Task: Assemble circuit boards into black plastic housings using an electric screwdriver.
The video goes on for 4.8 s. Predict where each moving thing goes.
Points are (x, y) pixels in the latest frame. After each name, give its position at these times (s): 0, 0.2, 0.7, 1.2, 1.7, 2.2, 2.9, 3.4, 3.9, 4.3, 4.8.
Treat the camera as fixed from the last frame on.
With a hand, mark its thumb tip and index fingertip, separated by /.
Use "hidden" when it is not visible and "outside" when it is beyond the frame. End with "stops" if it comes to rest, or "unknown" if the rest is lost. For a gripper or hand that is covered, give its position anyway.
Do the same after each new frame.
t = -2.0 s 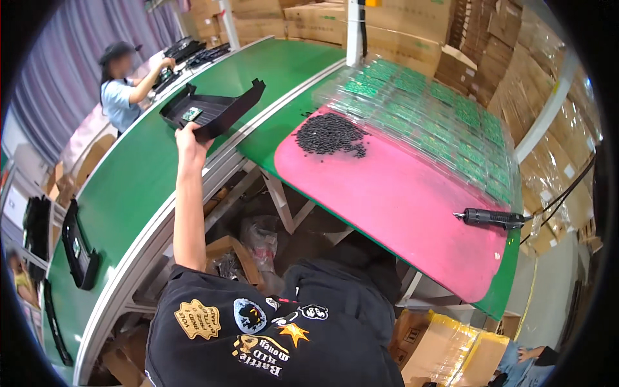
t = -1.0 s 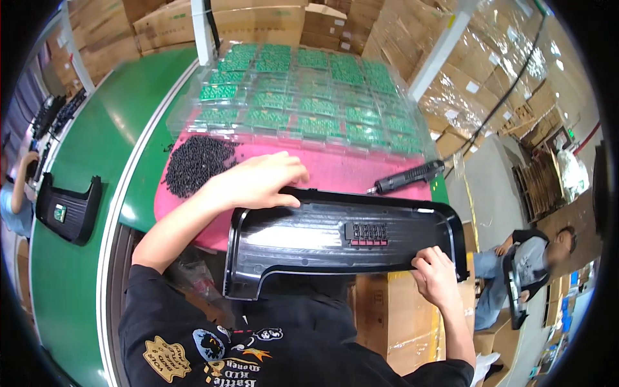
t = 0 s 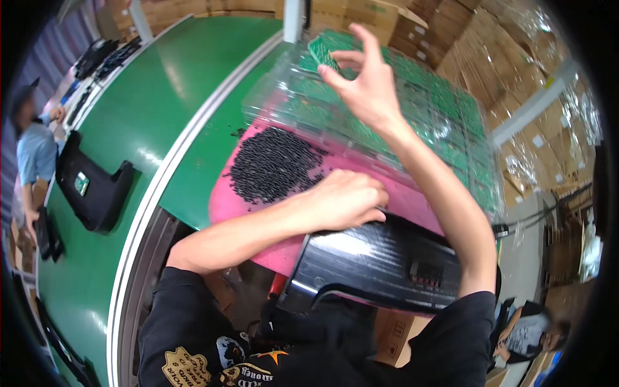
black plastic housing: (392, 261) (379, 268) stops
green circuit board: (324, 56) (437, 140) (459, 251) (415, 269) (413, 269) (420, 269) stops
black electric screwdriver: (481, 234) (481, 234) (481, 234) (481, 234) (481, 234) (477, 231) (516, 247) (497, 282) (498, 300) (493, 298) (499, 287)
left hand: (379, 218)/(375, 204) (384, 216)/(396, 172) (427, 261)/(451, 226) (391, 273)/(416, 248) (385, 277)/(411, 250) (387, 276)/(414, 246) (400, 269)/(424, 246) (419, 273)/(429, 264) (423, 243)/(430, 244) (419, 269)/(427, 263) (417, 256)/(422, 251)
right hand: (322, 70)/(354, 29) (438, 142)/(455, 88) (467, 274)/(489, 239) (431, 288)/(446, 263) (431, 288)/(445, 262) (482, 226)/(483, 221) (540, 229)/(525, 214) (545, 296)/(532, 263) (533, 337)/(535, 299) (536, 334)/(539, 301) (537, 322)/(534, 286)

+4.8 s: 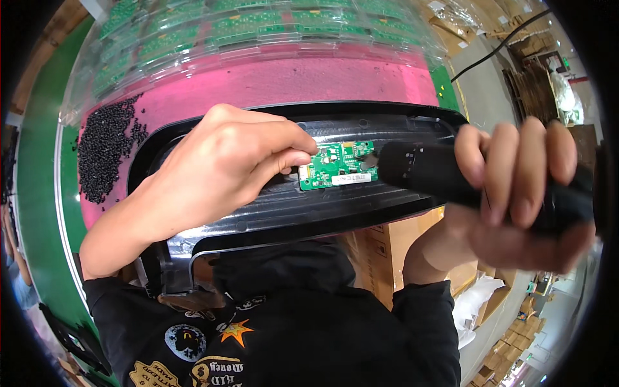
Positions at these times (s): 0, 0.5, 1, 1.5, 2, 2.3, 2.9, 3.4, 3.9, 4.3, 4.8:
black electric screwdriver: (482, 180) (483, 120) (479, 112) (457, 159) (433, 108) (419, 99) (435, 150) (453, 188) (446, 198) (432, 185) (421, 183)
left hand: (299, 157)/(303, 146) (294, 198)/(287, 179) (287, 199)/(278, 181) (305, 175)/(302, 147) (280, 140)/(285, 127) (280, 157)/(277, 145) (301, 165)/(303, 143) (287, 176)/(285, 157) (310, 174)/(313, 155) (295, 135)/(296, 123) (292, 158)/(289, 146)
right hand: (579, 269)/(563, 174) (525, 106)/(469, 82) (516, 99)/(455, 70) (592, 206)/(562, 133) (528, 88)/(407, 54) (470, 71)/(374, 59) unknown

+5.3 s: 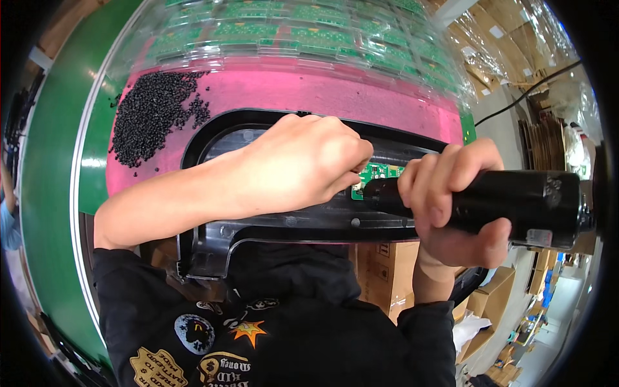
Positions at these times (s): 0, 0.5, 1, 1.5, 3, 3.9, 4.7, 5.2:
black plastic housing: (334, 186) (334, 186) (334, 186) (334, 186) (123, 65) (32, 226) stops
black plastic housing: hidden hidden hidden (519, 242) (461, 282) (448, 291) (364, 194) (464, 199)
green circuit board: (379, 178) (379, 178) (379, 178) (379, 178) (120, 36) hidden (29, 227) (29, 227)
black electric screwdriver: (476, 203) (490, 218) (506, 199) (518, 179) (440, 114) stops
left hand: (347, 176)/(349, 162) (366, 184)/(377, 169) (329, 196)/(358, 171) (325, 194)/(358, 168) (37, 186)/(19, 156) unknown
right hand: (515, 232)/(455, 167) (559, 288)/(556, 226) (548, 206)/(505, 170) (509, 178)/(478, 147) (445, 274)/(452, 287) (460, 272)/(462, 273) (447, 243)/(452, 240) (456, 311)/(501, 290)

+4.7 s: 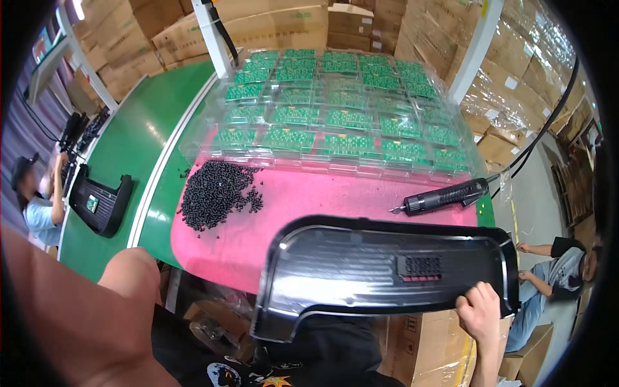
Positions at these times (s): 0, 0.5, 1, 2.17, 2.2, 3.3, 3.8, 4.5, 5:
black plastic housing: (385, 271) (397, 257) (372, 259) (349, 260) stops
green circuit board: hidden hidden hidden (401, 107) (404, 124) (375, 256) (384, 252) (371, 253) (371, 253)
right hand: (460, 309)/(463, 305) (406, 332)/(434, 315) (445, 331)/(461, 326) (405, 103)/(421, 66) (410, 126)/(422, 79) (399, 273)/(406, 239) (408, 273)/(415, 231) outside/(226, 384) (488, 193)/(491, 170)

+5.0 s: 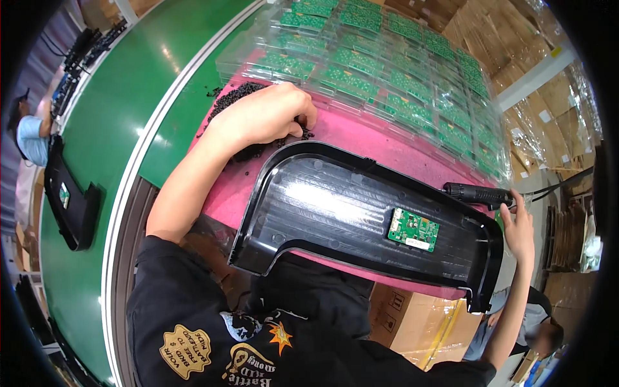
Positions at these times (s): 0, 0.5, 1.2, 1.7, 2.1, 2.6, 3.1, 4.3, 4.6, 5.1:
black electric screwdriver: (480, 195) (486, 156) (506, 280) (497, 291) (496, 270) (512, 238) (508, 224) (500, 265) (502, 263) (488, 222)
left hand: (296, 135)/(306, 123) (306, 110)/(311, 103) (433, 220)/(440, 218) (411, 233)/(416, 224) (415, 228)/(425, 216) (393, 235)/(395, 221) (371, 229)/(378, 222) (414, 233)/(420, 222) (413, 220)/(422, 209) (410, 173)/(425, 167)
right hand: (509, 207)/(518, 188) (491, 151)/(488, 143) (554, 313)/(560, 267) (523, 353)/(547, 299) (532, 323)/(546, 265) (528, 238)/(517, 209) (511, 220)/(502, 201) (542, 315)/(551, 268) (546, 313)/(552, 264) (497, 220)/(490, 183)

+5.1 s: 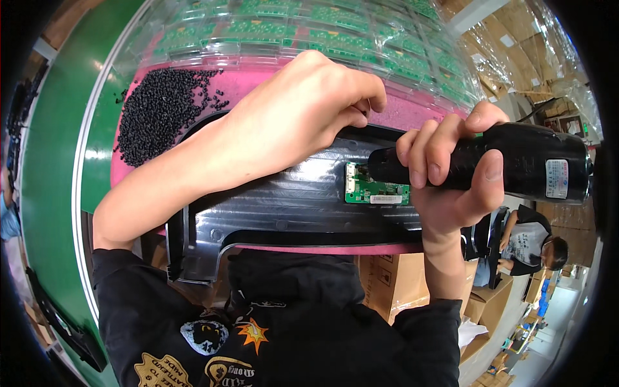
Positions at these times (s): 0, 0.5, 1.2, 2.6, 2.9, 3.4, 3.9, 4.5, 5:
black electric screwdriver: (482, 163) (469, 139) (500, 207) (496, 193) (497, 188) (499, 206) (480, 198) (483, 210) (500, 227)
left hand: (357, 115)/(376, 103) (364, 102)/(363, 96) (370, 171)/(374, 154) (358, 140)/(376, 132) (357, 144)/(377, 128) (375, 180)/(406, 154) (351, 167)/(382, 146) (349, 183)/(366, 165) (366, 189)/(383, 180)
right hand: (498, 160)/(473, 108) (474, 130)/(443, 100) (577, 263)/(574, 196) (527, 196)/(506, 162) (519, 187)/(497, 154) (572, 255)/(568, 199) (531, 214)/(494, 155) (546, 248)/(529, 181) (559, 281)/(562, 223)

